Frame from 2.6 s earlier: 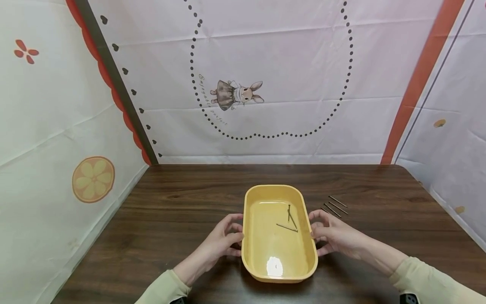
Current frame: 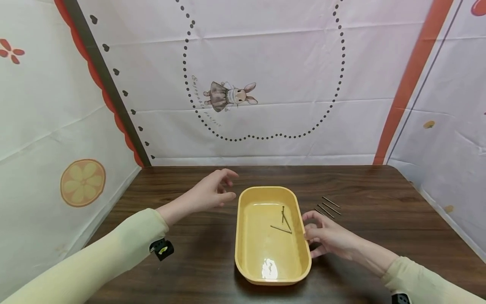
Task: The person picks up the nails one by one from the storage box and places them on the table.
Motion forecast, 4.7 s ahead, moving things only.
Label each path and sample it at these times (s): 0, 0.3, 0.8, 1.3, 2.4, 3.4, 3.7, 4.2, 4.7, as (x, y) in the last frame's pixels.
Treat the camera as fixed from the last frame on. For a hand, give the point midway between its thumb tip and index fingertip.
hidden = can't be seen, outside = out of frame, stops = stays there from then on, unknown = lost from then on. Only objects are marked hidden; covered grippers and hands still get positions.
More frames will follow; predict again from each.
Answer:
left hand: (233, 187) (246, 188) (263, 190) (276, 206) (281, 214) (282, 228) (283, 229) stops

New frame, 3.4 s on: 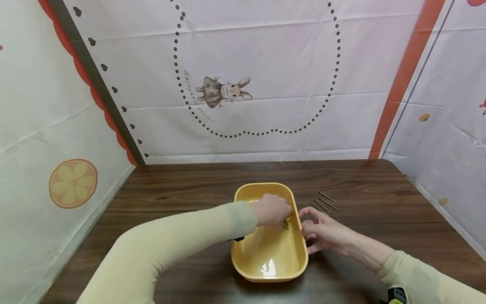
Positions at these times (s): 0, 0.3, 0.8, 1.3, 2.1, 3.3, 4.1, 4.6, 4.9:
dark metal nail: (280, 226) (280, 226) hidden hidden (281, 215) (252, 193) hidden hidden hidden
left hand: (279, 225) (280, 226) (282, 229) (279, 230) (278, 219) (245, 197) (206, 201) (197, 207) (195, 211)

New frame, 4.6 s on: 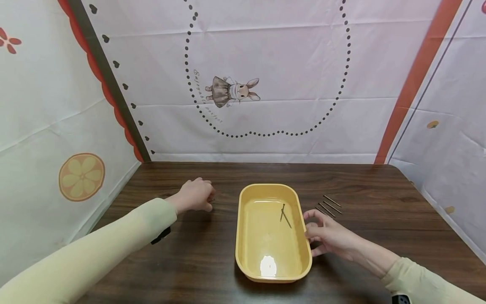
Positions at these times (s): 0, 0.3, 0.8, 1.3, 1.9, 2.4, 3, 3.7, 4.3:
left hand: (203, 205) (201, 209) (200, 217) stops

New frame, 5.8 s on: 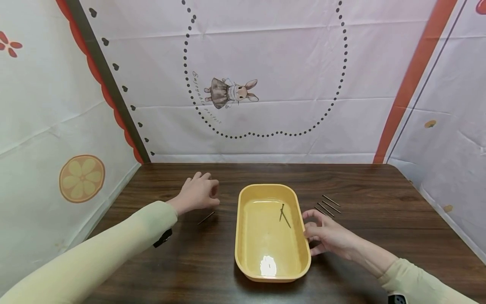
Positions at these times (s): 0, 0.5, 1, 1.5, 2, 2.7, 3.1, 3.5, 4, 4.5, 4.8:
left hand: (212, 200) (217, 196) (226, 189) (237, 188) (250, 188) (269, 189) (281, 193) (283, 198) (287, 208) stops

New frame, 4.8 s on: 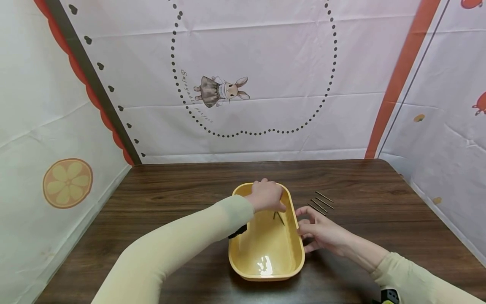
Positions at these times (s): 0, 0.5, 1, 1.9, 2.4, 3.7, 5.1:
dark metal nail: (279, 217) (279, 217) (279, 217) (276, 217) (271, 218) (265, 201) hidden
left hand: (278, 208) (277, 208) (279, 207) (276, 214) (272, 210) (268, 196) (239, 185)

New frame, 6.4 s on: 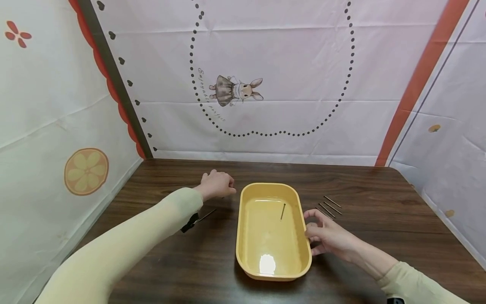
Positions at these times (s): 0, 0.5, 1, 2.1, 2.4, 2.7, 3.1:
left hand: (227, 192) (219, 196) (210, 200) (202, 207) stops

